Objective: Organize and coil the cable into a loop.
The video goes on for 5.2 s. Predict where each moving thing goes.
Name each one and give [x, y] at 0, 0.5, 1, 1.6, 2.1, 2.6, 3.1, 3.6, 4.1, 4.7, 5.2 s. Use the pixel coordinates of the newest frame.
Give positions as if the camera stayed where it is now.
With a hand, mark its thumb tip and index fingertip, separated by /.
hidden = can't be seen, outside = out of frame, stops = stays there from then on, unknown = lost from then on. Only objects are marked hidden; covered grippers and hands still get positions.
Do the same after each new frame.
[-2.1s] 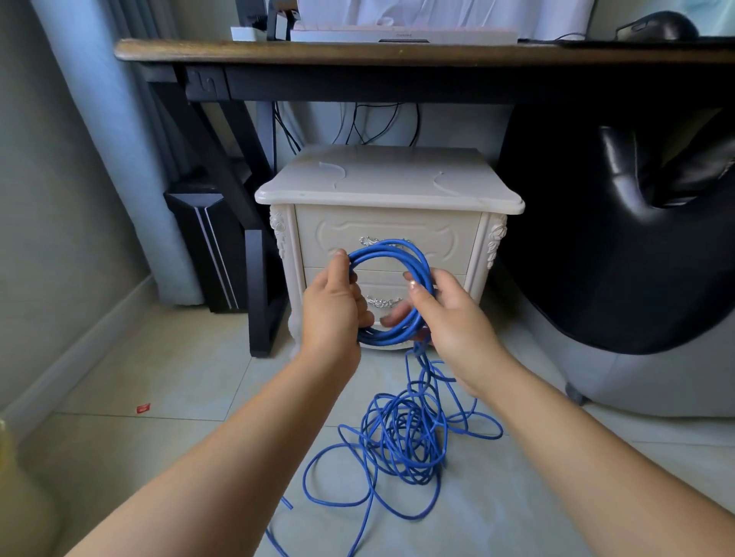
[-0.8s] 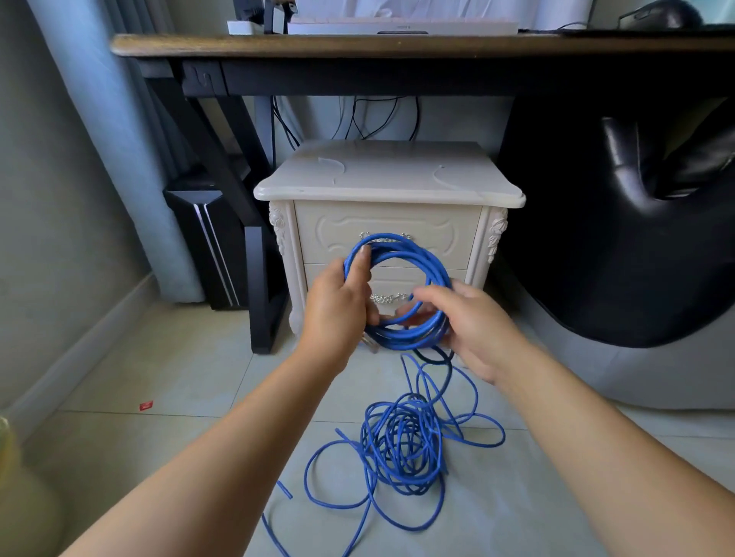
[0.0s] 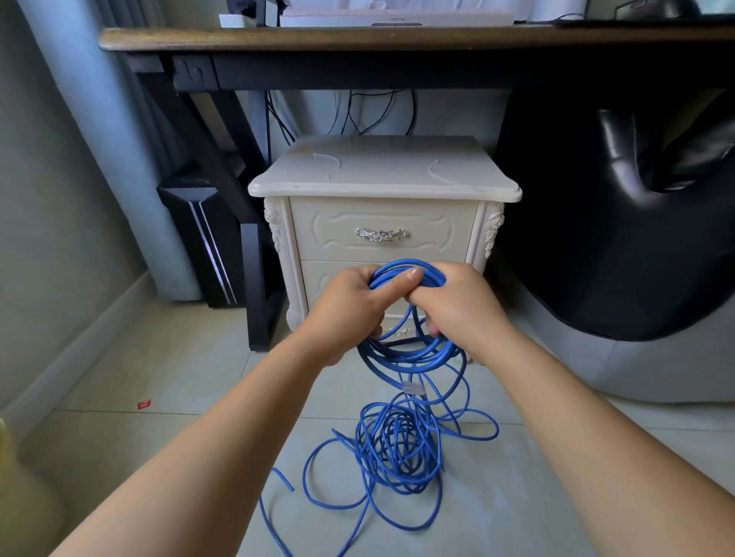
blue ethernet cable: [408, 361] [394, 338] [405, 330] [398, 323] [427, 313] [440, 297] [454, 303] [467, 308] [434, 370] [396, 380] [366, 351]
left hand: [414, 268]/[409, 289] [372, 239]/[370, 268] [383, 249]/[389, 285] [368, 246]/[364, 281] [423, 314]/[416, 295] [368, 311]/[398, 316] [440, 296]/[461, 328] [420, 309]/[433, 288] [443, 297]/[445, 298] [396, 284]/[398, 294] [348, 246]/[361, 260]
right hand: [405, 286]/[417, 298] [406, 292]/[400, 312] [421, 256]/[440, 287] [409, 273]/[402, 280] [444, 255]/[462, 265] [473, 255]/[475, 262] [480, 256]/[476, 262] [501, 263]/[495, 264] [434, 303]/[437, 298] [394, 332]/[408, 301] [415, 251]/[385, 285]

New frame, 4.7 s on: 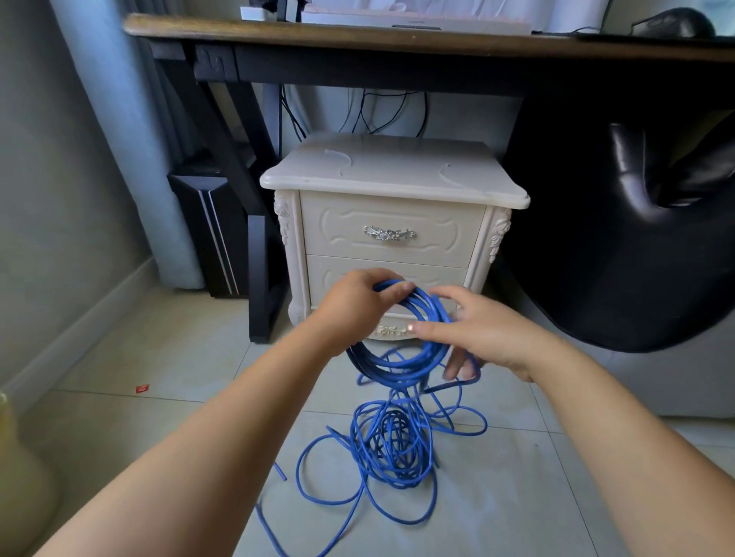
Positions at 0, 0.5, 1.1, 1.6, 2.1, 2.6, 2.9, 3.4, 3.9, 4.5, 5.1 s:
blue ethernet cable: [400, 374] [373, 345] [387, 343] [401, 392] [395, 349] [447, 351] [424, 364] [404, 334] [420, 332] [417, 354] [405, 328]
left hand: [404, 281]/[406, 290] [361, 241]/[373, 255] [363, 251]/[382, 251] [437, 301]/[399, 331] [368, 255]/[373, 278] [421, 251]/[450, 274] [453, 284]/[434, 284] [385, 241]/[384, 269] [387, 256]/[404, 289] [424, 265]/[414, 292] [375, 251]/[373, 282]
right hand: [401, 327]/[416, 298] [428, 248]/[394, 281] [392, 288]/[400, 300] [397, 327]/[384, 346] [400, 318]/[415, 310] [469, 272]/[477, 294] [443, 292]/[439, 304] [407, 289]/[417, 290] [440, 288]/[446, 283] [422, 289]/[429, 276] [440, 302]/[414, 284]

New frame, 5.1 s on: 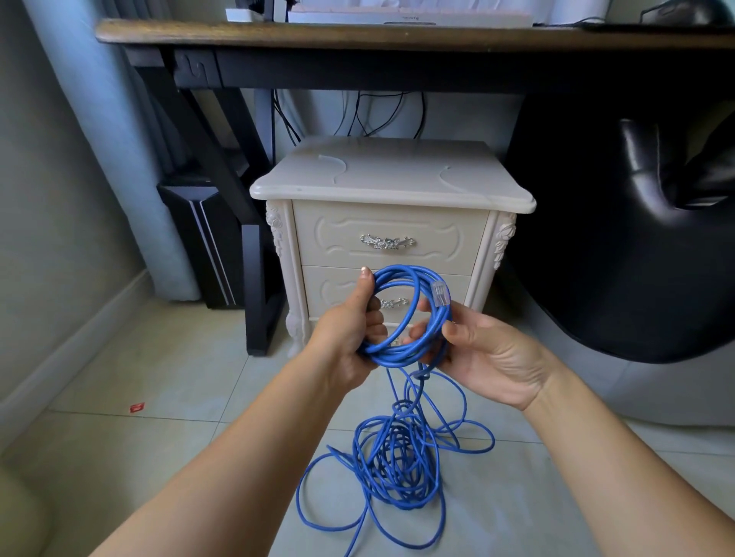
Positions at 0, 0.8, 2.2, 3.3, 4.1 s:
blue ethernet cable: [404, 356] [413, 358] [408, 355] [420, 390] [375, 369]
left hand: [370, 269]/[369, 303] [394, 266]/[394, 296] [358, 260]/[385, 285] [431, 306]/[414, 325] [368, 283]/[375, 298]
right hand: [442, 332]/[413, 307] [417, 305]/[422, 301] [410, 297]/[419, 316] [435, 324]/[445, 332] [402, 322]/[407, 316]

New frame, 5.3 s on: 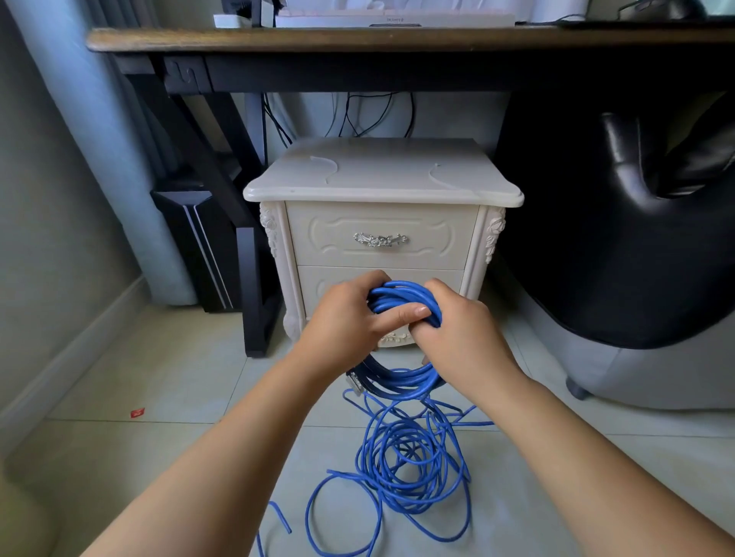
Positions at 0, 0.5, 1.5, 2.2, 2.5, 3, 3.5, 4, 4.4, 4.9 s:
blue ethernet cable: [397, 386] [381, 383] [388, 351] [401, 393] [397, 395] [376, 354] [397, 351] [409, 399] [414, 391] [430, 355]
left hand: [426, 304]/[400, 302] [396, 299]/[381, 300] [351, 247]/[362, 281] [427, 318]/[415, 288] [419, 298]/[399, 307] [345, 243]/[338, 289] [365, 259]/[383, 290] [416, 300]/[404, 321] [414, 279]/[396, 316] [386, 277]/[408, 315]
right hand: [417, 312]/[425, 318] [431, 291]/[430, 330] [394, 323]/[404, 307] [417, 328]/[403, 312] [404, 319]/[402, 288] [401, 344]/[378, 341] [409, 300]/[405, 324] [417, 332]/[401, 324] [410, 325]/[411, 309] [454, 285]/[475, 298]

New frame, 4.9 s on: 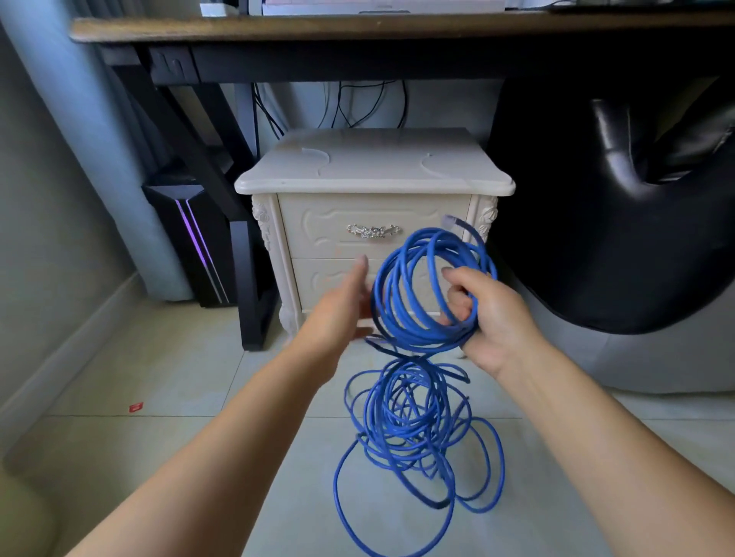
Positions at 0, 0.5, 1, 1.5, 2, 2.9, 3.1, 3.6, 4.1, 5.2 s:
blue ethernet cable: [420, 342] [443, 318] [460, 304] [441, 315] [421, 376] [438, 332] [438, 345] [416, 404] [379, 385] [395, 333]
left hand: [376, 266]/[399, 303] [427, 389]/[402, 383] [421, 371]/[441, 359] [397, 337]/[401, 338] [406, 331]/[402, 324] [386, 335]/[392, 338] [387, 331]/[403, 316] [417, 319]/[409, 338] [386, 305]/[370, 324] [379, 258]/[385, 272]
right hand: [444, 273]/[464, 285] [463, 260]/[484, 271] [476, 254]/[509, 267] [472, 262]/[498, 268] [427, 315]/[416, 317] [480, 282]/[483, 280] [481, 293]/[477, 295] [413, 335]/[404, 330] [415, 313]/[408, 322] [410, 280]/[417, 281]

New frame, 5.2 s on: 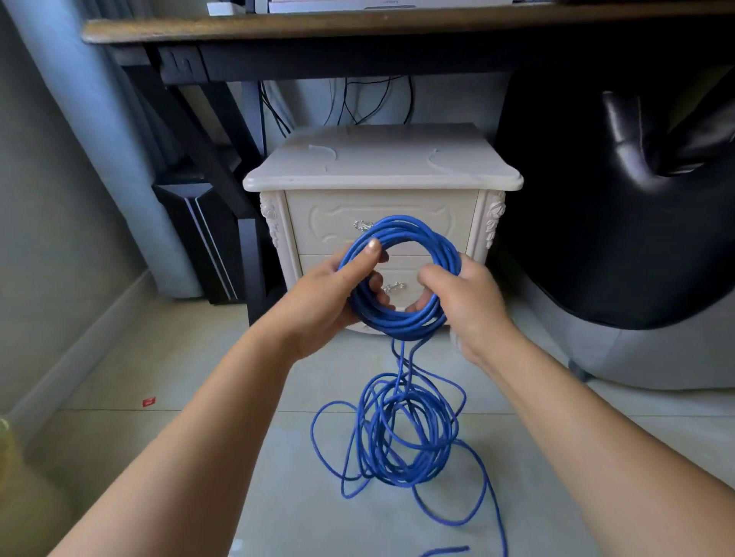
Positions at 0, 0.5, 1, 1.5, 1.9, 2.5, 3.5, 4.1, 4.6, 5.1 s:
blue ethernet cable: [404, 326] [401, 391] [402, 375] [391, 351] [390, 333] [405, 318] [392, 331] [407, 332] [403, 368] [396, 332]
left hand: [388, 252]/[393, 266] [397, 309]/[407, 297] [421, 289]/[393, 297] [399, 258]/[382, 274] [374, 226]/[367, 248] [363, 228]/[373, 261] [369, 233]/[359, 263] [386, 251]/[386, 278] [433, 295]/[413, 280] [353, 229]/[365, 261]
right hand: [418, 275]/[425, 275] [388, 312]/[404, 309] [400, 299]/[432, 297] [397, 288]/[408, 297] [449, 219]/[445, 251] [404, 279]/[407, 277] [428, 246]/[392, 278] [415, 307]/[428, 302] [419, 311]/[418, 309] [388, 302]/[394, 294]

